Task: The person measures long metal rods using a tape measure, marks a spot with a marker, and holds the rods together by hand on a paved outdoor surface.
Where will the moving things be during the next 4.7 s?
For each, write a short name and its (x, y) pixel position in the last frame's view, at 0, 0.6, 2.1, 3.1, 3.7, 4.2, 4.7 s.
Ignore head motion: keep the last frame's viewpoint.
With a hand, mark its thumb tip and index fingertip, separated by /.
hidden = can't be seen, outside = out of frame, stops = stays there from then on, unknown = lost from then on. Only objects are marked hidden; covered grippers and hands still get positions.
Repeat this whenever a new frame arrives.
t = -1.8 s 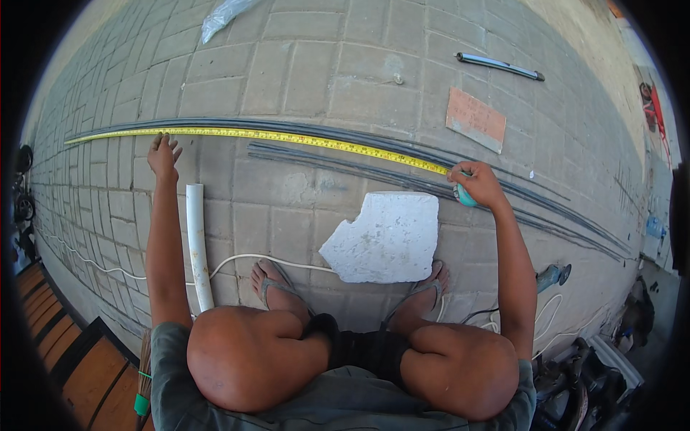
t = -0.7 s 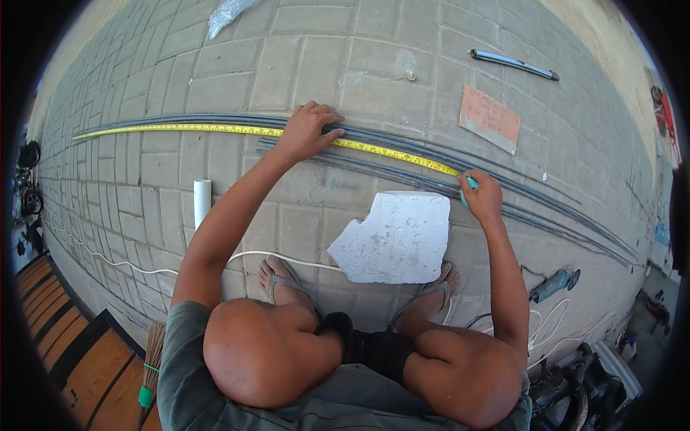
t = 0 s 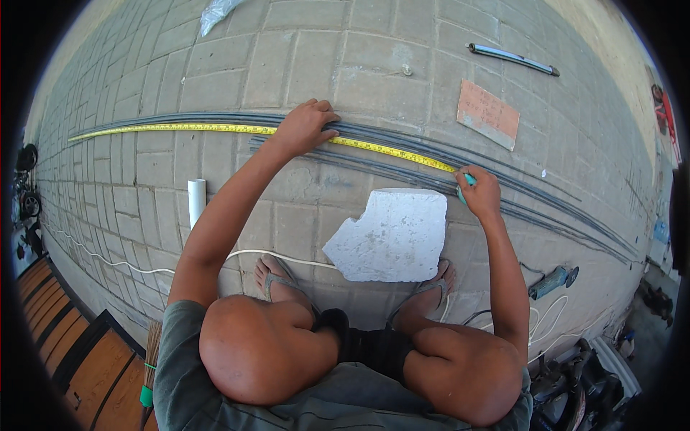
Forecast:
teal tape measure with yellow blade: (465, 186) (466, 187) (467, 191) (394, 280) (412, 283) (480, 256) (483, 258)
right hand: (458, 175)/(461, 173) (459, 177)/(462, 174) (456, 185)/(461, 181) (367, 273)/(374, 264) (386, 275)/(390, 262) (473, 244)/(481, 236) (419, 245)/(436, 228)

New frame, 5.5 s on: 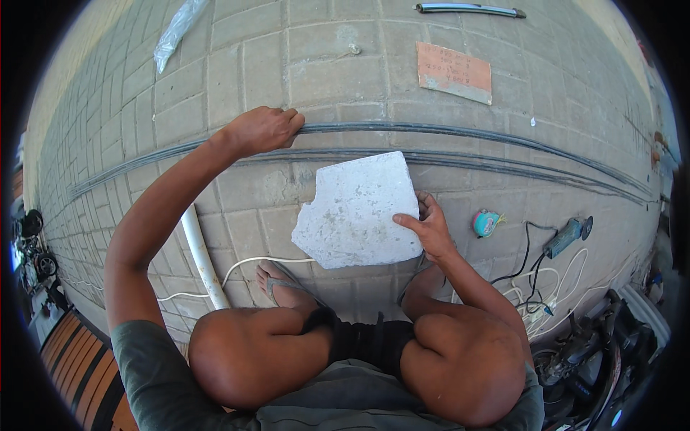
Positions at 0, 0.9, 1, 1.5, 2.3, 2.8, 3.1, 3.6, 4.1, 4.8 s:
bundle of long metal rods: (310, 128) (304, 130) (306, 127) (303, 132) (396, 139) (400, 140) (394, 135) (378, 125) (381, 125) (391, 126)
white broken block: (360, 211) (332, 160) stops
left hand: (287, 135)/(285, 127) (281, 140)/(278, 132) (285, 138)/(283, 129) (292, 145)/(283, 131) (388, 152)/(375, 141) (391, 150)/(396, 131) (388, 141)/(394, 121) (372, 132)/(381, 107) (381, 135)/(385, 99) (395, 144)/(385, 97)
right hand: (394, 216)/(406, 193) (308, 138)/(315, 123) (305, 139)/(316, 130) (308, 139)/(322, 137) (405, 141)/(417, 147) (404, 142)/(411, 149) (399, 137)/(406, 148) (380, 127)/(386, 142) (382, 127)/(388, 138) (395, 114)/(406, 124)

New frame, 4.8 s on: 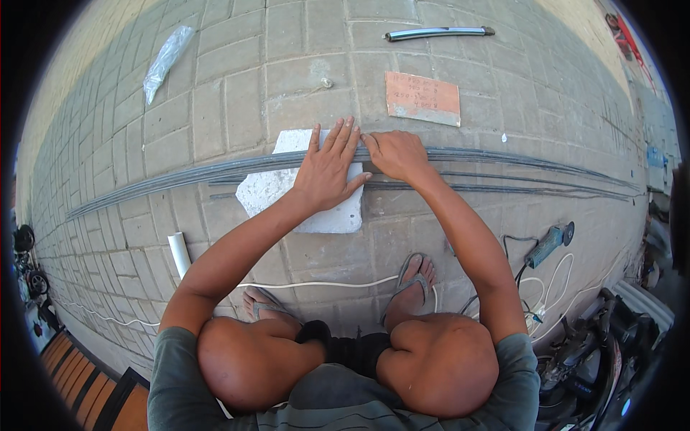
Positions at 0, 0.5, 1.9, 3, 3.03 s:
bundle of long metal rods: (362, 155) (362, 160) (350, 161) (351, 171) (350, 171)
right hand: (366, 144)/(378, 152) (368, 143)/(370, 132) (363, 156)/(379, 163) (366, 179)/(367, 182) (366, 179)/(367, 182)

